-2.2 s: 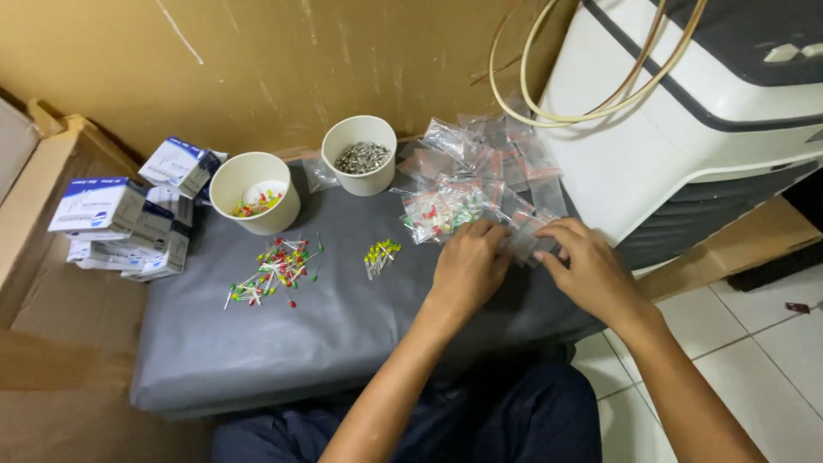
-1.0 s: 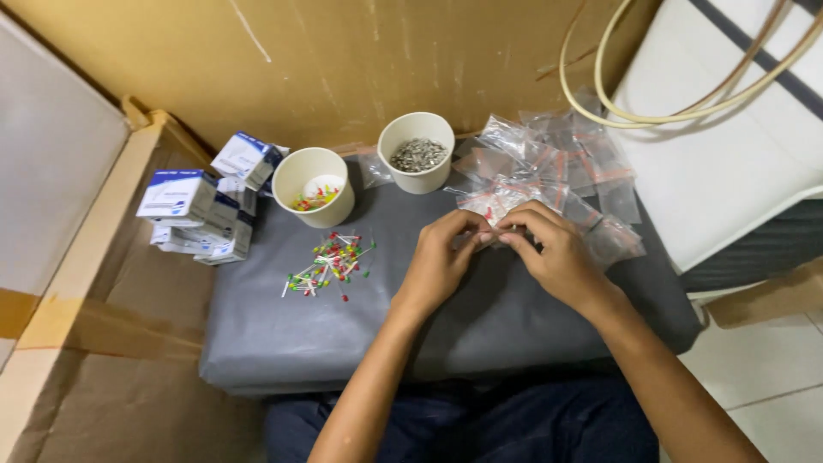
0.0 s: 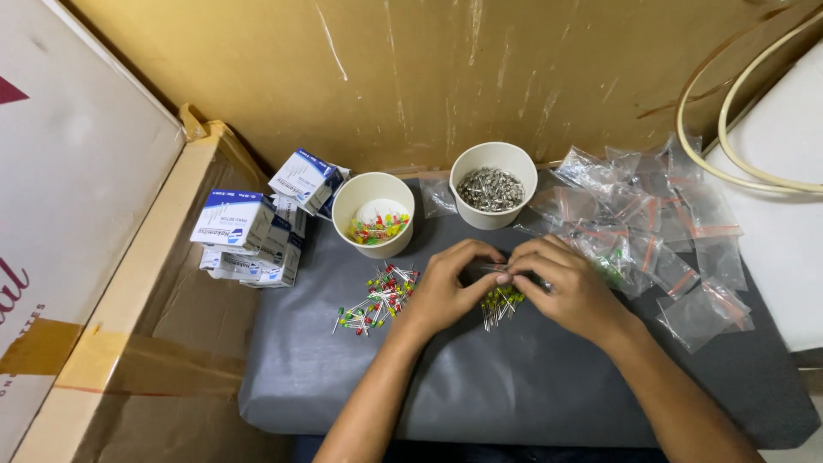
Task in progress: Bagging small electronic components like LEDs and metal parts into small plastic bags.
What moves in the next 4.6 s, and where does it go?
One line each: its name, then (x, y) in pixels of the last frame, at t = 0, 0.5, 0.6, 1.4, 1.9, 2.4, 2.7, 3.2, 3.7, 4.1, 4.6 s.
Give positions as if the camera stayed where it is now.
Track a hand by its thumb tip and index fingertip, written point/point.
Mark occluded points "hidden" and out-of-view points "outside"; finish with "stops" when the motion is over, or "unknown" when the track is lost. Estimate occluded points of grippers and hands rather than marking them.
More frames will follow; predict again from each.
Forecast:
small clear zip bag: (492, 269) (508, 265) (507, 265) (502, 266) (485, 251) (485, 253) (487, 255) (500, 265) (479, 246) stops
pinch of yellow LEDs: hidden hidden hidden hidden hidden (508, 301) (517, 295) (518, 264) hidden hidden hidden
pinch of yellow and green LEDs: hidden hidden hidden hidden hidden hidden hidden hidden hidden (492, 302) (527, 296)
left hand: (508, 277)/(505, 259) (499, 265)/(515, 254) (500, 264)/(515, 254) (510, 280)/(513, 245) (479, 252)/(488, 233) (486, 257)/(490, 233) (490, 259)/(494, 235) (499, 275)/(506, 250) (476, 247)/(485, 228) (469, 241)/(478, 222) (471, 243)/(480, 226)
right hand: (512, 274)/(506, 274) (519, 266)/(515, 266) (517, 267)/(513, 267) (513, 276)/(508, 273) (524, 289)/(516, 279) (513, 306)/(511, 303) (513, 289)/(510, 289) (522, 263)/(517, 257) (514, 284)/(506, 269) (491, 320)/(482, 315) (524, 297)/(521, 283)

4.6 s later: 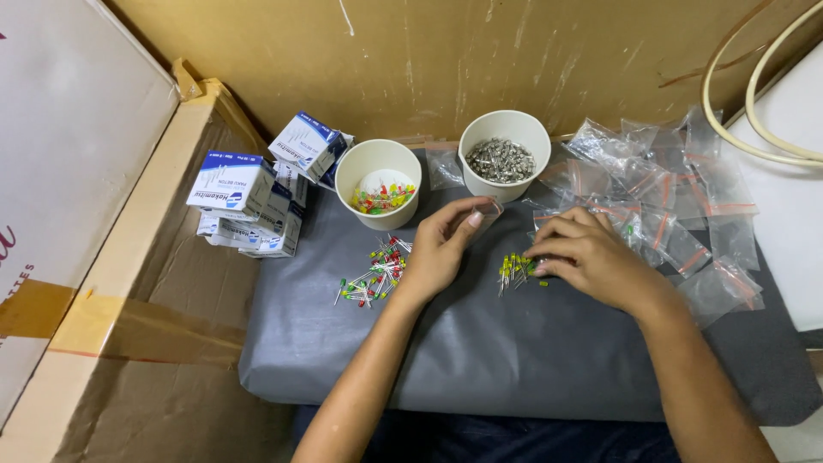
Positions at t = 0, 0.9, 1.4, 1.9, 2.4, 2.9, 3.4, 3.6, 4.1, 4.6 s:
small clear zip bag: (485, 216) (509, 237) (513, 240) (497, 224) (499, 226) (501, 228) (501, 229) (505, 231) (514, 238) (511, 238)
pinch of yellow and green LEDs: (536, 270) (532, 240) (531, 240) hidden hidden hidden hidden hidden hidden hidden
LED with long leads: hidden hidden hidden hidden (527, 269) (525, 263) (530, 255) (535, 238) (529, 232) (524, 235)
left hand: (481, 214)/(491, 196) (504, 240)/(515, 218) (508, 246)/(519, 224) (493, 225)/(504, 207) (496, 228)/(507, 209) (496, 229)/(506, 211) (499, 231)/(508, 211) (501, 234)/(510, 214) (506, 246)/(517, 225) (505, 242)/(516, 222)
right hand: (534, 271)/(530, 257) (541, 235)/(545, 233) (537, 234)/(537, 232) (527, 248)/(521, 241) (534, 279)/(528, 275) (533, 263)/(528, 266) (539, 247)/(529, 249) (549, 228)/(543, 230) (539, 231)/(536, 229) (535, 239)/(528, 233)

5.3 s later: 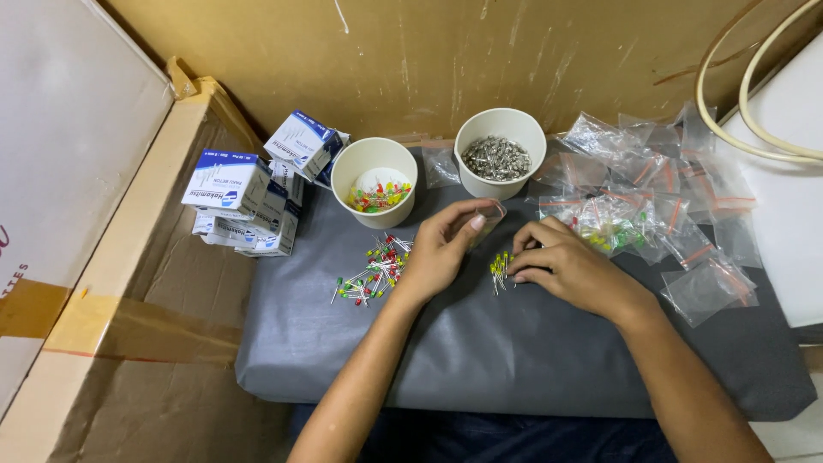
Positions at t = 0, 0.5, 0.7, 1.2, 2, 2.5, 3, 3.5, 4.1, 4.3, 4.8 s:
small clear zip bag: (486, 221) (492, 221) (504, 230) (508, 233) (490, 225) stops
yellow LED: (508, 268) (526, 237) (539, 226) (527, 230) hidden hidden hidden hidden hidden hidden hidden
pinch of yellow LEDs: hidden hidden hidden hidden hidden hidden hidden (506, 257) (511, 254) (511, 254) (532, 231)
left hand: (485, 219)/(492, 199) (490, 223)/(499, 202) (500, 235)/(511, 215) (499, 239)/(512, 219) (489, 220)/(498, 201) stops
right hand: (516, 278)/(510, 274) (530, 237)/(531, 233) (547, 223)/(557, 218) (532, 229)/(532, 219) (506, 305)/(501, 300) (505, 277)/(504, 276) (507, 258)/(506, 262) (515, 253)/(508, 246) (516, 251)/(515, 243) (516, 253)/(517, 243) (547, 221)/(556, 215)

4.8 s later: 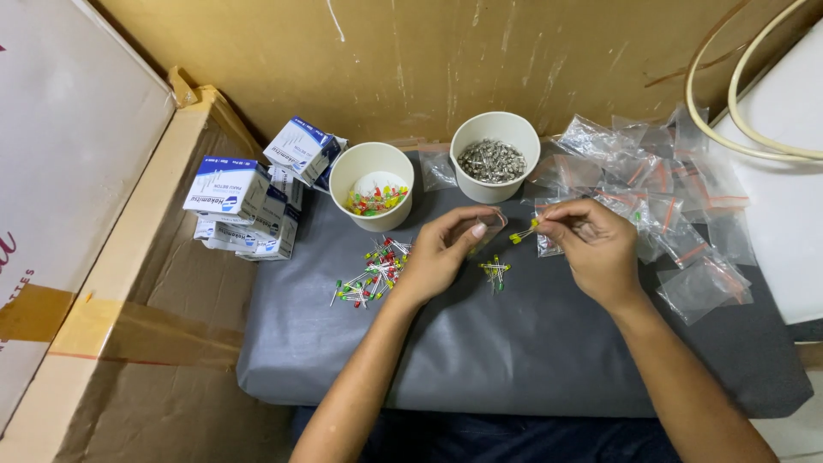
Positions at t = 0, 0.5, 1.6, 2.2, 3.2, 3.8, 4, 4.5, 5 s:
small clear zip bag: (489, 226) (505, 240) (505, 242) (507, 242) (485, 227) (481, 226) (480, 226) (482, 226) (496, 232)
yellow LED: hidden hidden hidden hidden hidden (503, 270) (502, 265) (508, 258) (532, 228)
left hand: (486, 225)/(495, 206) (500, 247)/(510, 227) (501, 249)/(511, 228) (500, 247)/(511, 227) (482, 225)/(491, 204) (478, 222)/(483, 201) (477, 222)/(481, 199) (480, 223)/(484, 201) (497, 243)/(498, 214)
right hand: (539, 222)/(549, 216) (522, 235)/(531, 232) (522, 238)/(524, 223) (526, 233)/(528, 219) (516, 244)/(515, 230) (510, 267)/(509, 267) (511, 259)/(510, 263) (515, 252)/(507, 256) (544, 219)/(543, 218)

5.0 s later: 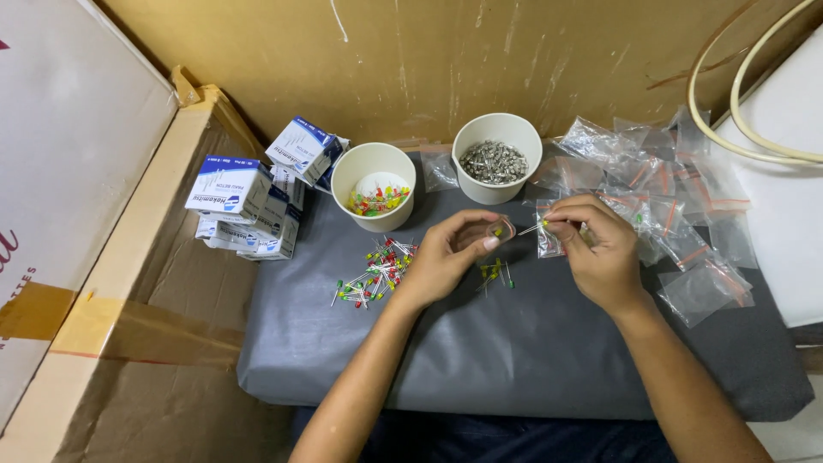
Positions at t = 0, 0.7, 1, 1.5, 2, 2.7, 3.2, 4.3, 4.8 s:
small clear zip bag: (498, 231) (482, 223) (469, 214) (476, 220) (478, 219) (506, 239) stops
pinch of yellow LEDs: hidden (495, 268) (495, 268) (499, 272) (500, 249) (511, 236) (529, 231) (518, 239) hidden
left hand: (499, 242)/(499, 214) (482, 222)/(487, 198) (463, 210)/(471, 188) (473, 214)/(478, 193) (477, 217)/(481, 195) (503, 249)/(510, 227) (502, 245)/(511, 223) stops
right hand: (546, 219)/(545, 217) (512, 254)/(508, 241) (510, 270)/(498, 261) (509, 267)/(506, 266) (516, 243)/(514, 244) (533, 230)/(527, 231) (535, 222)/(533, 224) (526, 232)/(527, 228) (525, 229)/(526, 221)

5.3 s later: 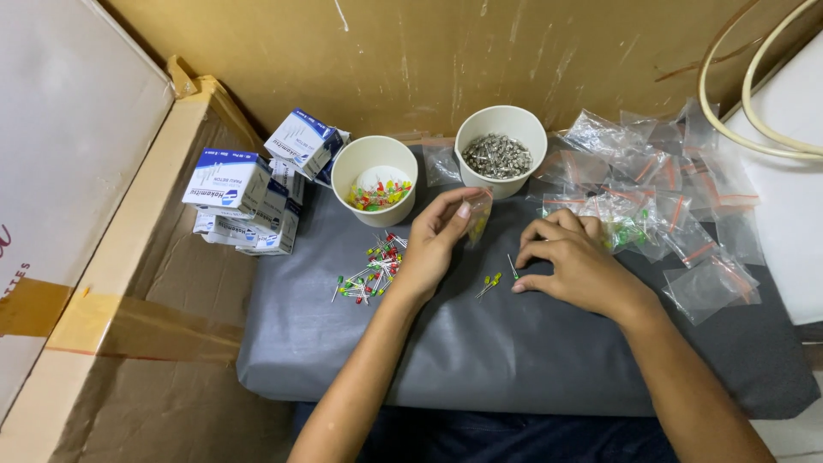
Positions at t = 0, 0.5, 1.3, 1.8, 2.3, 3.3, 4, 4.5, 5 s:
small clear zip bag: (477, 216) (487, 223) (507, 232) (489, 223) (480, 219) (496, 222) (506, 233) (475, 225) (479, 227)
green LED: (513, 270) (522, 231) (527, 228) hidden hidden hidden hidden hidden hidden
yellow LED: (496, 279) (496, 279) (496, 279) (496, 279) (495, 282) (529, 225) (517, 230) hidden hidden
yellow LED: hidden hidden hidden hidden hidden (473, 312) (473, 312) (473, 312) (492, 300)
left hand: (469, 205)/(478, 185) (484, 212)/(491, 193) (505, 236)/(514, 214) (484, 215)/(496, 198) (471, 206)/(486, 189) (495, 225)/(503, 204) (504, 237)/(515, 219) (469, 215)/(486, 199) (477, 218)/(489, 201)
right hand: (519, 287)/(522, 271) (532, 232)/(531, 227) (536, 224)/(538, 214) (528, 235)/(528, 221) (502, 281)/(498, 277) (544, 220)/(539, 220) (529, 229)/(521, 223) (491, 305)/(482, 288) (494, 305)/(491, 298)

